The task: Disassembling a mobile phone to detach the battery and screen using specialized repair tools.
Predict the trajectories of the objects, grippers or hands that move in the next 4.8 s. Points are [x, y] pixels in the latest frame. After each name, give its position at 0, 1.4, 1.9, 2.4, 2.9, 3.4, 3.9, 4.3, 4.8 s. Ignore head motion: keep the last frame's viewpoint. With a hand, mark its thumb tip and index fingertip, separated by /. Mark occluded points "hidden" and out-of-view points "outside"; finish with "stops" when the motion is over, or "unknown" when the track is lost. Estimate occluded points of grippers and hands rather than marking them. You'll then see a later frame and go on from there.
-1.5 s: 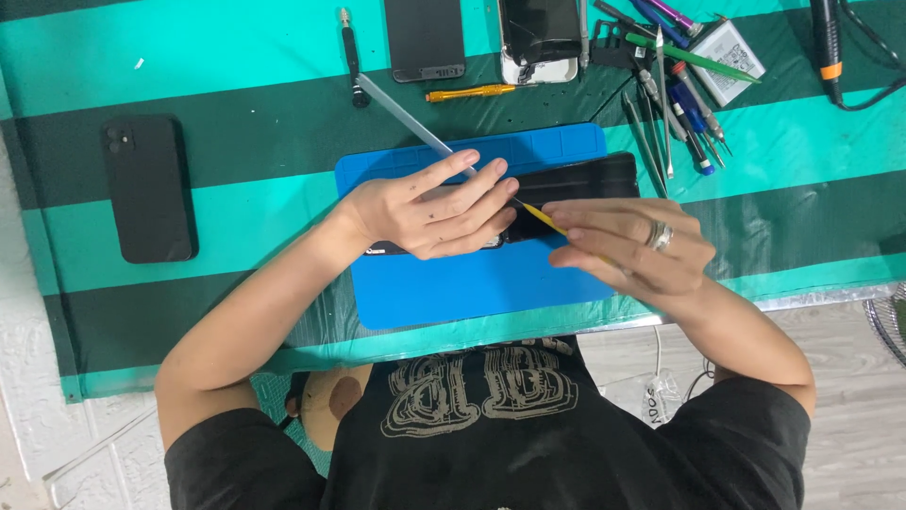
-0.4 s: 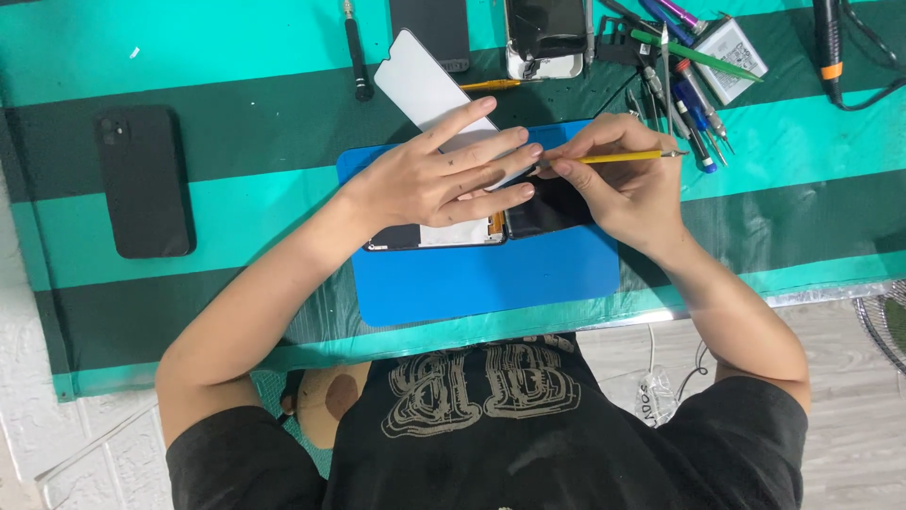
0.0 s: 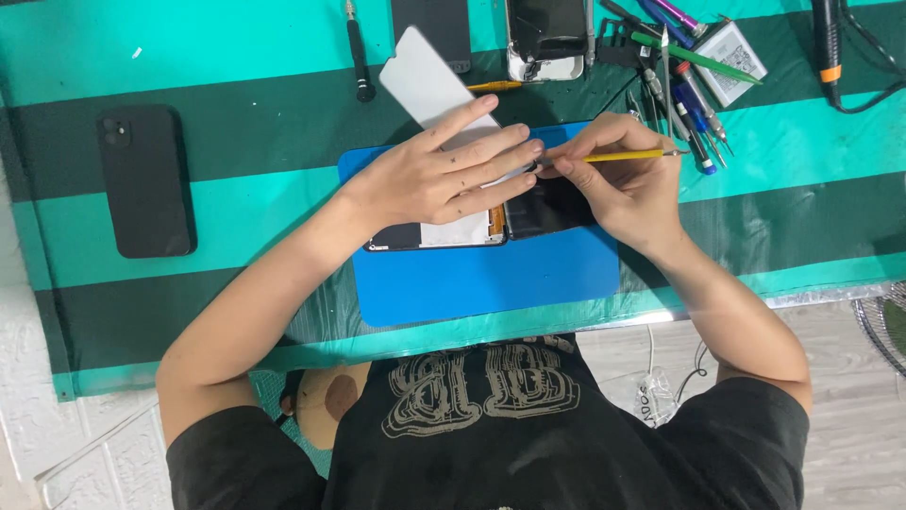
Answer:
yellow precision knife: [613, 157] [575, 144] [576, 148] stops
white backlight sheet: [453, 112] [437, 151] stops
left hand: [500, 183]/[544, 182] [509, 153]/[503, 152] [508, 156]/[502, 155] [509, 158]/[501, 157] [506, 156]/[497, 157] [507, 159]/[500, 161] [514, 165]/[500, 170] stops
right hand: [556, 159]/[566, 153] [530, 159]/[544, 162] [530, 163]/[545, 169] [527, 165]/[545, 171] [524, 172]/[538, 178] stops

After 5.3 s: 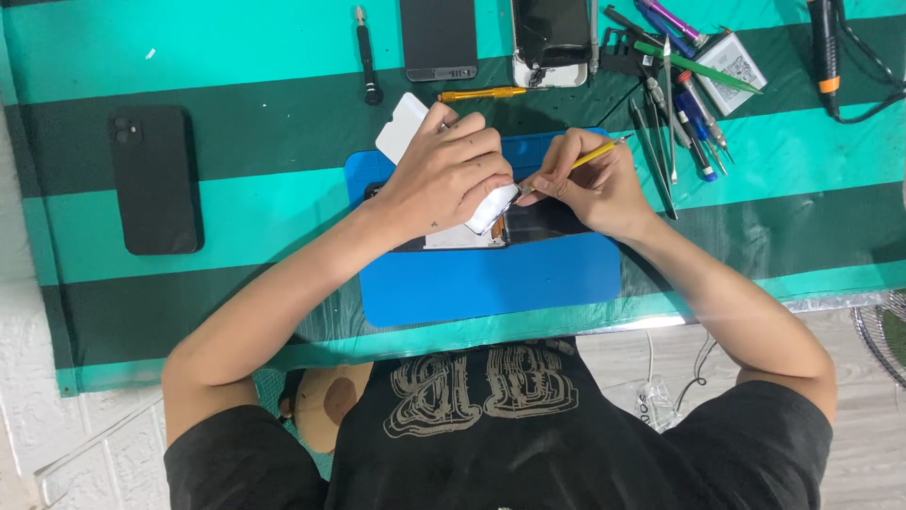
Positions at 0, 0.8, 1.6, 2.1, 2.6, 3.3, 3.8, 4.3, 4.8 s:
yellow precision knife: [578, 163] [578, 176] [578, 182] [580, 183] [579, 184] [577, 189] [580, 167] [570, 174] [567, 179]
white backlight sheet: [446, 162] [440, 160] [439, 161] [441, 160] [440, 159] [438, 157] [436, 167] stops
left hand: [519, 173]/[504, 178] [516, 172]/[501, 176] [514, 165]/[501, 171] [514, 164]/[501, 170] [511, 160]/[500, 169] [507, 153]/[498, 163] [509, 153]/[499, 153] [508, 150]/[502, 162] [508, 145]/[501, 158]
right hand: [533, 179]/[551, 184] [527, 186]/[546, 191] [525, 189]/[547, 194] [524, 187]/[544, 195] [522, 183]/[544, 196] [522, 179]/[534, 190] [530, 177]/[542, 171] [522, 181]/[529, 173] [523, 180]/[525, 175]

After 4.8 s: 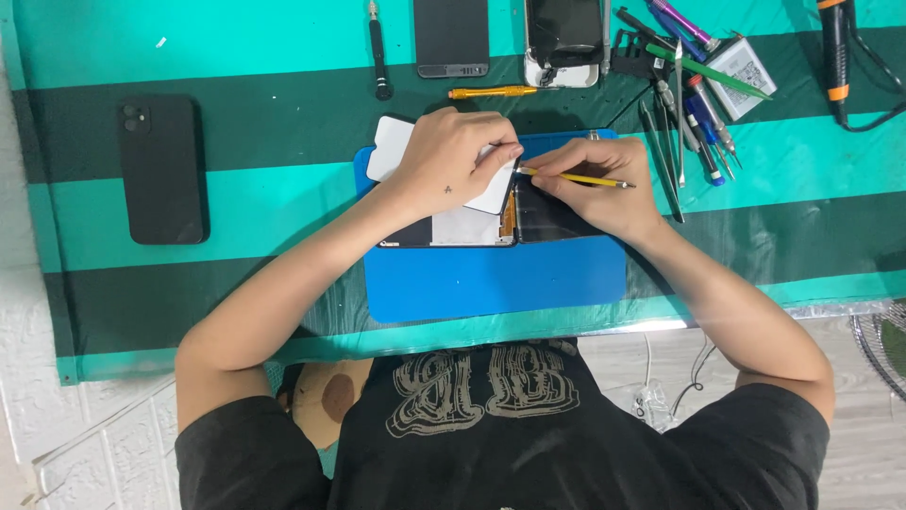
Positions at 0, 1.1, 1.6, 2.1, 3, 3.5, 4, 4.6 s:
yellow precision knife: [578, 178] [579, 184] [575, 182] [578, 186] [576, 185] [632, 160] [621, 133] [570, 120]
white backlight sheet: [440, 166] [442, 169] [442, 169] [442, 169] [443, 169] [440, 171] [442, 170] [398, 174]
left hand: [519, 143]/[511, 157] [518, 145]/[509, 163] [518, 143]/[509, 163] [519, 147]/[508, 164] [518, 146]/[507, 166] [506, 167]/[519, 166] [501, 172]/[520, 168] [475, 256]/[517, 161]
right hand: [533, 179]/[535, 173] [535, 181]/[537, 179] [533, 181]/[536, 179] [538, 182]/[542, 181] [530, 183]/[534, 180] [579, 169]/[606, 150] [585, 152]/[605, 110] [594, 151]/[585, 130]

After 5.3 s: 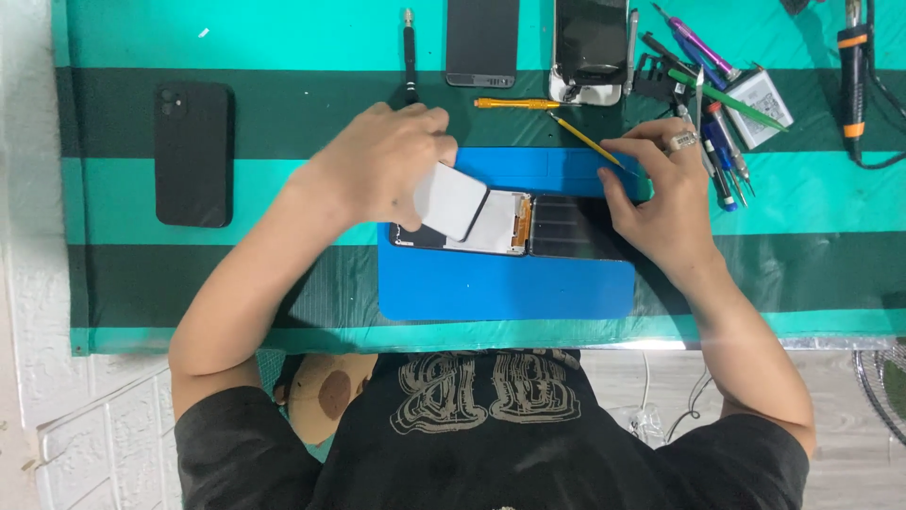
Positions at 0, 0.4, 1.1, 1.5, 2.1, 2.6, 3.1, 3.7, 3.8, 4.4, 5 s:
white backlight sheet: [422, 187] [325, 45] [331, 39] [336, 8] [321, 30] stops
black phone screen panel: [587, 228] [587, 228] [587, 228] [587, 222] [585, 221] [592, 202] [603, 197] [618, 199] [621, 199] [620, 213] [618, 219]
opened phone body: [462, 221] [462, 221] [462, 221] [462, 221] [465, 212] [460, 204] [464, 203] [465, 207] [465, 207] [462, 212] [461, 214]
left hand: [404, 220]/[436, 170] outside outside [363, 18]/outside [515, 263]/[535, 180] [515, 237]/[533, 166] [529, 213]/[534, 182] [529, 216]/[530, 198] [529, 216]/[530, 201] [527, 215]/[519, 204] [526, 218]/[518, 207]
right hand: [607, 162]/[604, 141] [605, 161]/[606, 142] [599, 168]/[600, 148] [578, 222]/[581, 185] [555, 250]/[563, 187] [564, 229]/[565, 166] [565, 218]/[561, 164] [576, 221]/[565, 175] [576, 221]/[565, 177] [567, 231]/[570, 188] [564, 236]/[572, 190]

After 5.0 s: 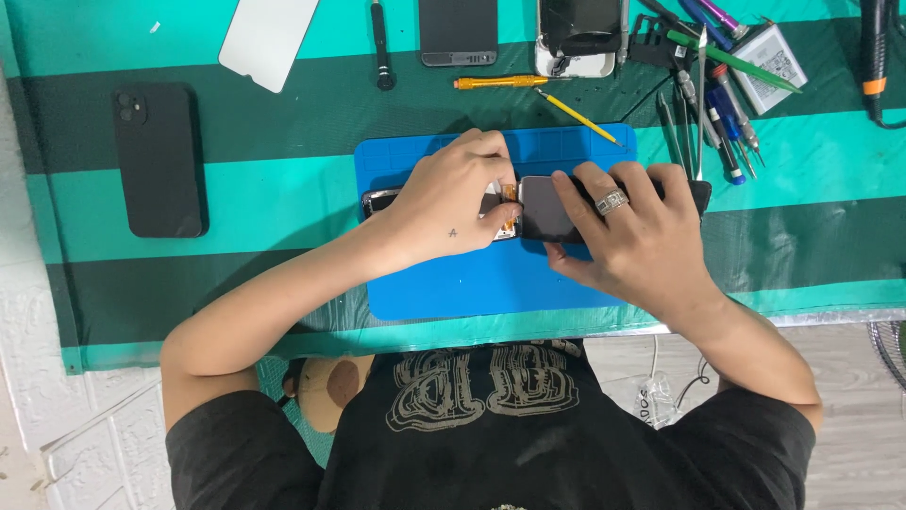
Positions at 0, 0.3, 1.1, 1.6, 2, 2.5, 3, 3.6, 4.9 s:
black phone screen panel: [612, 211] [611, 213] [588, 193] [582, 192] [596, 187] [612, 206] [499, 190] [454, 190] [584, 178]
left hand: [515, 210]/[506, 199] [513, 209]/[505, 198] [517, 209]/[514, 201] [513, 201]/[513, 201] [522, 207]/[513, 199] [504, 199]/[513, 158] [520, 238]/[522, 147] [498, 247]/[499, 197] [580, 235]/[571, 127]
right hand: [556, 229]/[560, 181] [552, 231]/[561, 180] [554, 225]/[549, 170] [557, 225]/[553, 170] [629, 172]/[625, 117] [656, 180]/[656, 158] [628, 245]/[588, 191] [507, 242]/[507, 207] [606, 227]/[612, 196]

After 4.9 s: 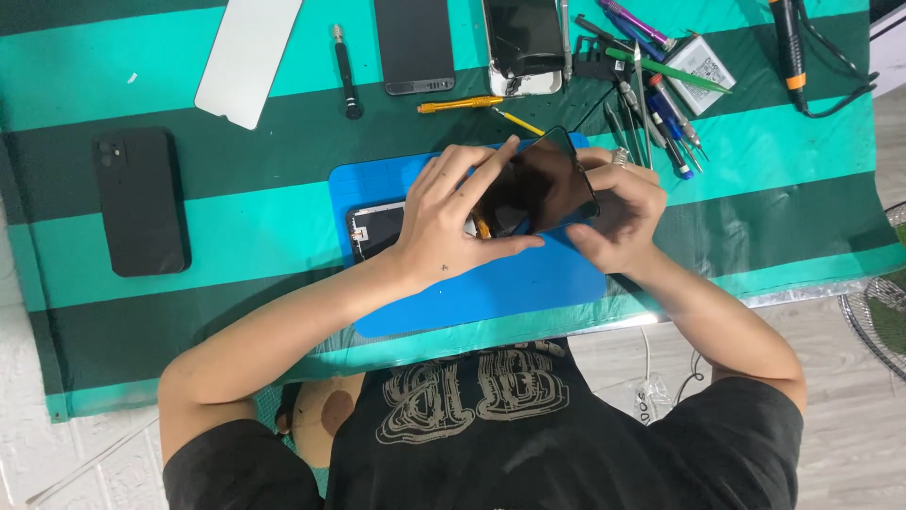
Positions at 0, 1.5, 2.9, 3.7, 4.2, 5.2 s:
black phone screen panel: [541, 184] [559, 192] [538, 230] [557, 178] [591, 179] [481, 297]
left hand: [541, 236]/[518, 138] [542, 229]/[523, 152] [547, 257]/[546, 210] [439, 267]/[425, 179] [434, 249]/[425, 182] [448, 239]/[430, 193]
right hand: [564, 226]/[568, 199] [629, 212]/[632, 229] [535, 273]/[555, 243] [544, 211]/[582, 107] [525, 204]/[526, 181] [509, 279]/[485, 268]

